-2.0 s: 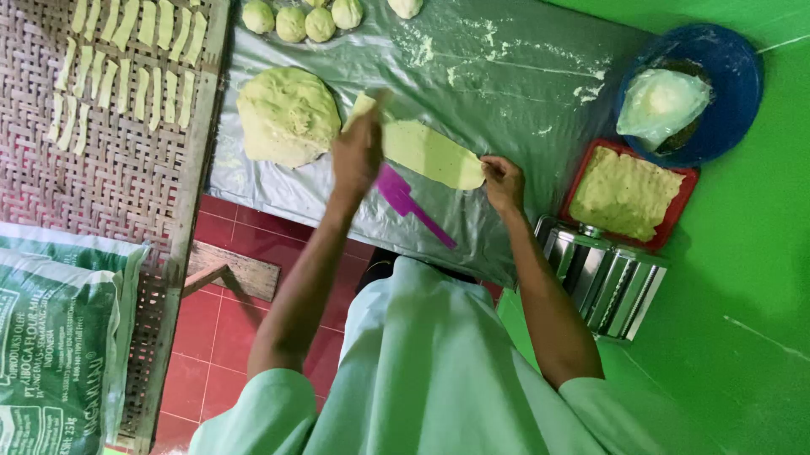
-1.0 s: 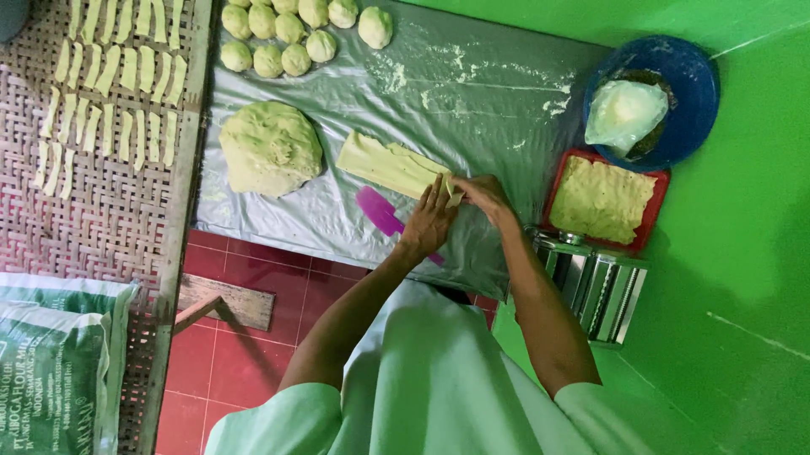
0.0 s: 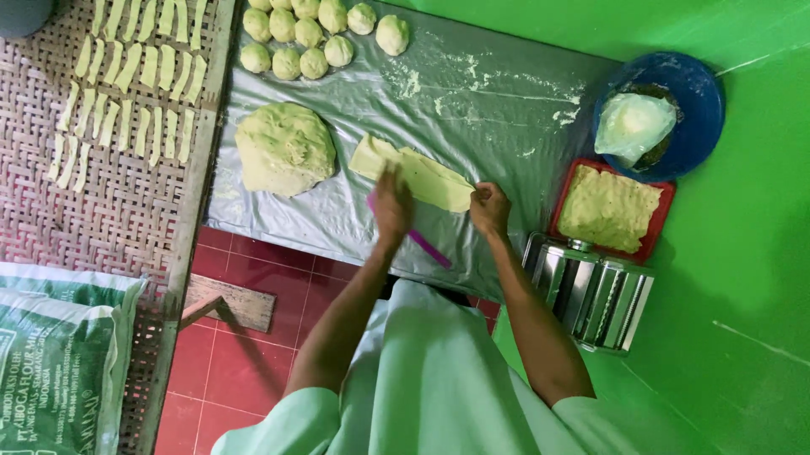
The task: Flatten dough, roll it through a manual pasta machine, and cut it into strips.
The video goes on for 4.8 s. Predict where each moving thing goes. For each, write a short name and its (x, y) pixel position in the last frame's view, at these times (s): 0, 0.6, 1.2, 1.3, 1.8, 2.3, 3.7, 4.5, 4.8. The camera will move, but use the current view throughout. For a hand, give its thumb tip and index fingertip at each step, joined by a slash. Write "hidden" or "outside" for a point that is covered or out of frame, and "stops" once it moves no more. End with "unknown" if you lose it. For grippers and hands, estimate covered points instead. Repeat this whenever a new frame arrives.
flattened dough sheet: (418, 174) (426, 169) (436, 172) (445, 183) (546, 262) (613, 312) (586, 323) (556, 266) (550, 272)
left hand: (406, 183)/(402, 163) (373, 140)/(367, 144) (379, 140)/(373, 136) (398, 142)/(391, 135) (580, 236)/(611, 220) (541, 268)/(549, 249) (574, 308)/(568, 297) (586, 301)/(609, 309) (552, 267)/(561, 260)
right hand: (475, 195)/(477, 187) (478, 182)/(481, 184) (491, 195)/(496, 195) (495, 205)/(498, 203) (567, 304)/(568, 301) (691, 366)/(694, 353) (620, 350)/(627, 333) (512, 258)/(508, 271) (523, 265)/(512, 283)

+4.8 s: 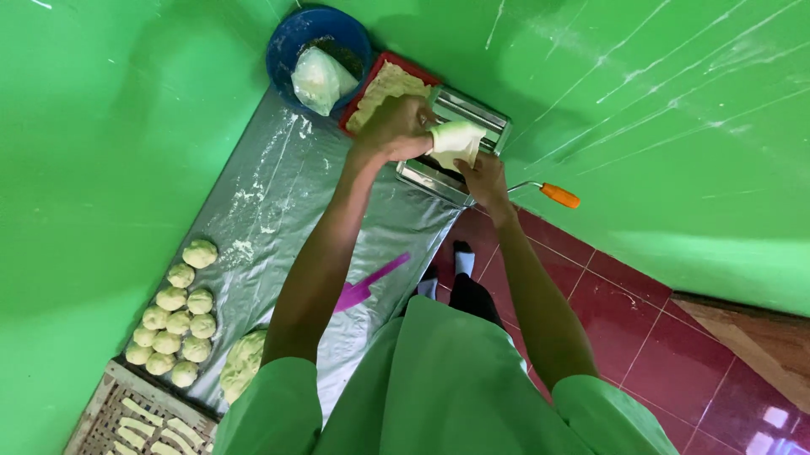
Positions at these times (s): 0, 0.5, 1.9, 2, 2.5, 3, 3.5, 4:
flattened dough sheet: (456, 142) (446, 159) (452, 153) (456, 153) (449, 195) (450, 180) (448, 180) (433, 193)
left hand: (435, 138)/(436, 128) (454, 150)/(465, 149) (448, 132)/(476, 130) (455, 133)/(482, 133) (436, 221)/(447, 206) (450, 193)/(461, 185) (434, 202)/(434, 198) (420, 202)/(420, 197)
right hand: (454, 163)/(468, 178) (459, 164)/(466, 172) (485, 183)/(494, 161) (503, 193)/(507, 171) (476, 161)/(454, 175) (472, 145)/(458, 153) (467, 153)/(457, 158) (462, 188)/(442, 208)

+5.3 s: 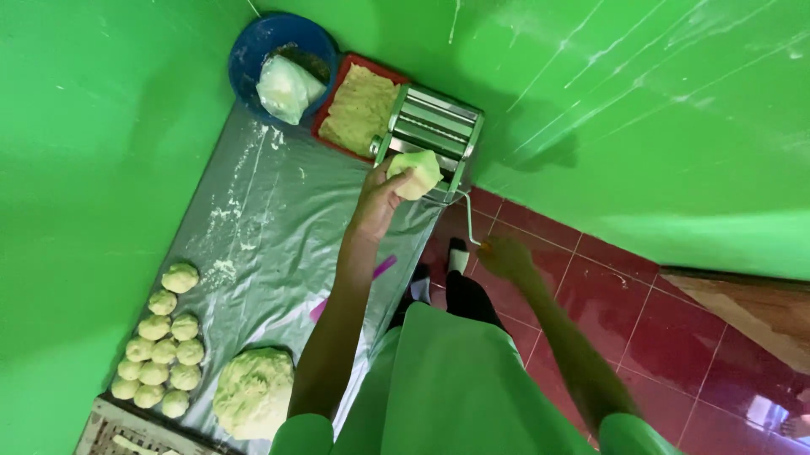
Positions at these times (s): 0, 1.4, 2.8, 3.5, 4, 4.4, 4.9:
flattened dough sheet: (415, 173) (442, 164) (456, 156) (466, 153) (474, 152) (467, 155) (465, 160)
pasta machine crank with orange handle: (494, 252) (518, 241) (524, 236) (575, 146) (539, 210) (568, 202) (568, 153)
left hand: (410, 169)/(411, 156) (429, 160)/(431, 148) (451, 148)/(449, 143) (460, 144)/(456, 144) (464, 148)/(462, 147) (466, 144)/(463, 146) (460, 149)/(458, 151)
right hand: (476, 252)/(488, 245) (506, 247)/(516, 242) (510, 239)/(519, 238) (560, 151)/(566, 157) (525, 214)/(536, 218) (546, 211)/(556, 214) (559, 156)/(566, 160)

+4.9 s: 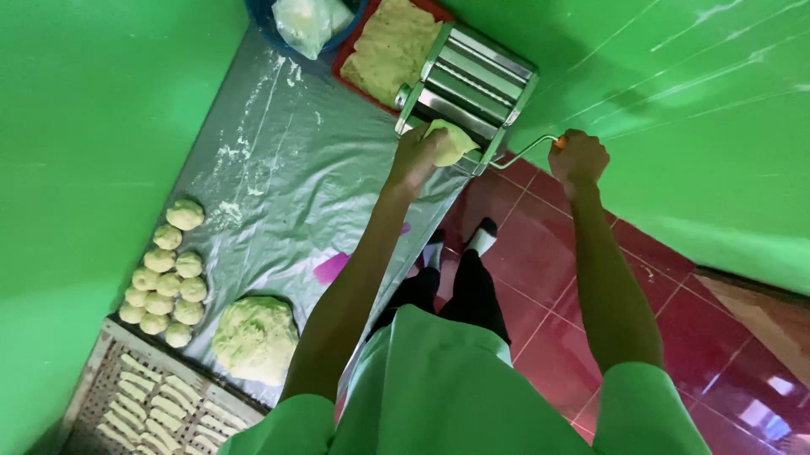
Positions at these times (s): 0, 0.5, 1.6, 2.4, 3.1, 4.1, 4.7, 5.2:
flattened dough sheet: (452, 142) (457, 136) (472, 143) (475, 139) (478, 132) (479, 141) (473, 148) (483, 155)
pasta machine crank with orange handle: (566, 145) (521, 211) (551, 174) (588, 170) (521, 218) (547, 180) (551, 230) (587, 167)
left hand: (446, 130)/(446, 131) (448, 133)/(451, 137) (467, 146)/(456, 142) (470, 138)/(459, 135) (477, 138)/(461, 124) (476, 143)/(464, 132) (457, 146)/(447, 137) (462, 176)/(447, 140)
right hand: (560, 145)/(568, 149) (513, 210)/(522, 213) (547, 171)/(558, 181) (570, 173)/(581, 171) (511, 219)/(521, 219) (534, 180)/(549, 185) (538, 232)/(551, 233) (568, 170)/(588, 178)

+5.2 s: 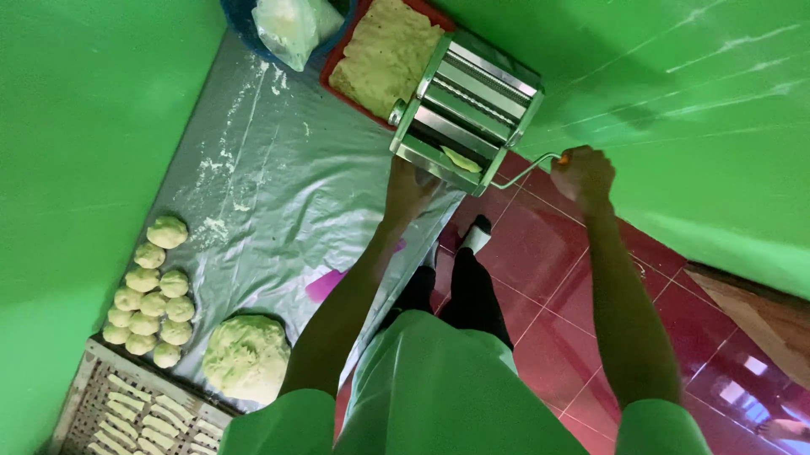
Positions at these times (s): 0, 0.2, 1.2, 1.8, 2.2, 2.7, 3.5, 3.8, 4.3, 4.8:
flattened dough sheet: (461, 159) (463, 156) (457, 151) hidden hidden hidden (431, 204) (412, 221) (432, 249) (431, 238)
pasta machine crank with orange handle: (570, 162) (544, 177) (580, 177) (507, 223) (517, 254) (563, 157) (544, 179) (538, 189) (526, 213) (526, 213)
left hand: (440, 182)/(422, 145) (445, 175)/(435, 148) (438, 173)/(428, 149) (438, 176)/(427, 143) (434, 170)/(432, 141) (435, 165)/(432, 144) (428, 213)/(420, 203) (397, 224)/(390, 221) (406, 247)/(403, 230) (424, 245)/(403, 213)
right hand: (550, 165)/(571, 172) (520, 179)/(544, 184) (554, 183)/(570, 186) (499, 225)/(510, 223) (503, 255)/(508, 250) (543, 153)/(560, 164) (529, 178)/(538, 182) (525, 194)/(539, 185) (436, 264)/(444, 215) (440, 250)/(437, 223)

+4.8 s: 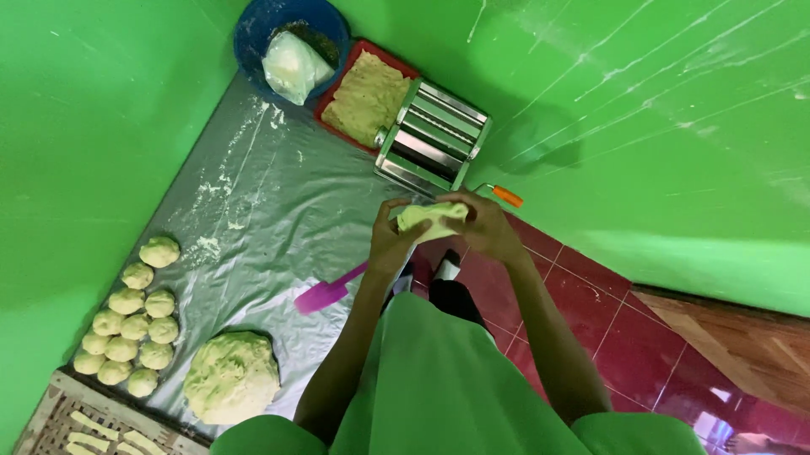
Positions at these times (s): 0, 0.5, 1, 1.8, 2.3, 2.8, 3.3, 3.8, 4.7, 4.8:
flattened dough sheet: (433, 219) (441, 214) (434, 208) (440, 203) (441, 217) (433, 205) (434, 215) (435, 211) (432, 199) (436, 196)
left hand: (426, 227)/(407, 202) (425, 204)/(428, 216) (424, 203)/(423, 194) (429, 191)/(440, 207) (414, 180)/(438, 201) (433, 200)/(436, 205) (404, 197)/(422, 202) (424, 190)/(421, 209) (419, 185)/(415, 194) (422, 183)/(415, 195)
right hand: (442, 223)/(439, 202) (466, 182)/(448, 185) (445, 188)/(444, 181) (446, 197)/(444, 205) (455, 182)/(436, 173) (449, 189)/(451, 203) (462, 192)/(452, 217) (460, 182)/(454, 203) (452, 168)/(451, 194) (458, 164)/(458, 189)

